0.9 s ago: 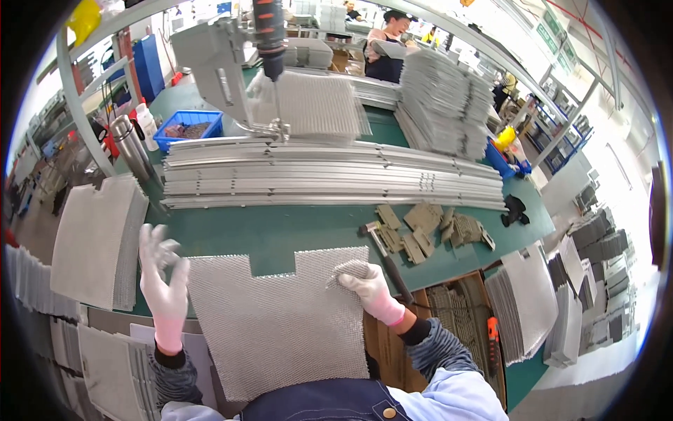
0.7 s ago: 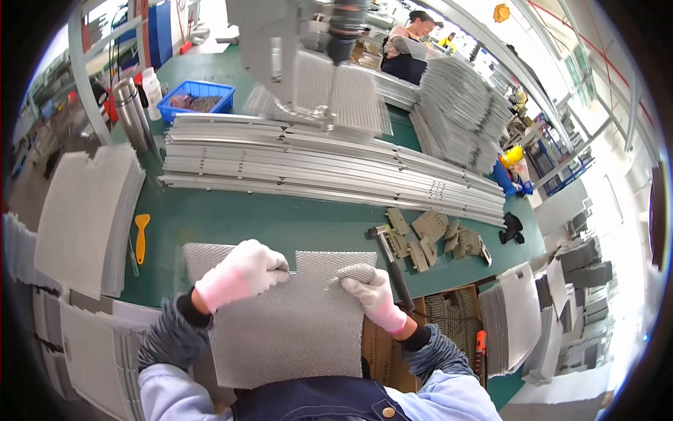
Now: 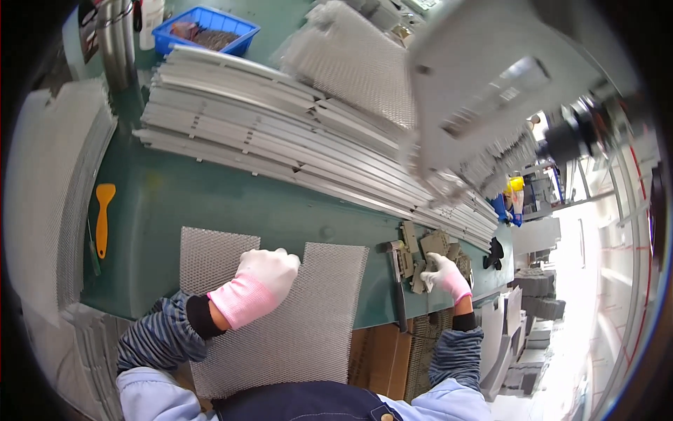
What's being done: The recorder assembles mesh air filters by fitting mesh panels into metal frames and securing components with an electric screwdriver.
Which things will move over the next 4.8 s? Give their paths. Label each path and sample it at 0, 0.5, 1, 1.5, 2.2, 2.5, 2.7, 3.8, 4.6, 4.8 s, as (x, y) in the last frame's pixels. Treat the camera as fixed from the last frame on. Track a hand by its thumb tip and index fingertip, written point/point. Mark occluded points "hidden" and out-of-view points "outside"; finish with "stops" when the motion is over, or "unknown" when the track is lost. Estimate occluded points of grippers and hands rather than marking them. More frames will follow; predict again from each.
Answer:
notched metal mesh panel: (276, 321) (277, 327) (274, 337) (282, 344) (289, 345) (285, 346) (286, 345) (280, 343) (288, 341) (282, 334)
small olive-gray latch plate: hidden (446, 240) (343, 246) (290, 246) (293, 251) (298, 251) (298, 256) (295, 274) (287, 273) (286, 258)
left hand: (283, 272)/(281, 271) (285, 271)/(278, 266) (282, 282)/(273, 279) (288, 291)/(315, 262) (283, 283)/(302, 264) (268, 268)/(264, 256) (267, 271)/(265, 259) (281, 271)/(283, 260) (312, 277)/(307, 259) (273, 249)/(284, 206)
right hand: (420, 274)/(426, 254) (445, 245)/(451, 229) (359, 249)/(362, 242) (309, 252)/(298, 227) (313, 258)/(289, 241) (318, 257)/(296, 237) (318, 258)/(293, 240) (310, 298)/(305, 274) (322, 266)/(320, 261) (311, 276)/(309, 237)

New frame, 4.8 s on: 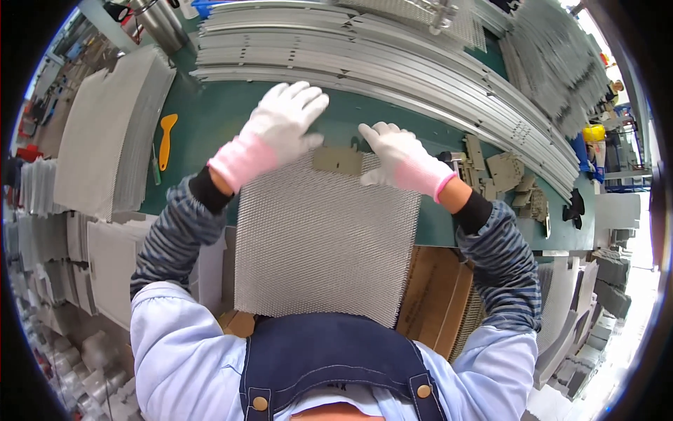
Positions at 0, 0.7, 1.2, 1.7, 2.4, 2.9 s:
notched metal mesh panel: (324, 237) (329, 243) (334, 232) (336, 242) (258, 340) (253, 338)
small olive-gray latch plate: (338, 160) (340, 160) (330, 163) (352, 167) (372, 240) (356, 251)
long aluminum frame strip: hidden hidden (425, 112) (425, 76) (201, 165) (232, 198)
left hand: (319, 144)/(325, 101) (249, 140)/(242, 126) (231, 141)/(242, 138) (249, 148)/(257, 115) (226, 207)/(237, 171) (226, 229)/(232, 167)
right hand: (362, 179)/(363, 141) (343, 164)/(348, 149) (483, 135)/(480, 128) (546, 167)/(549, 153) (258, 197)/(254, 171) (339, 214)/(328, 187)

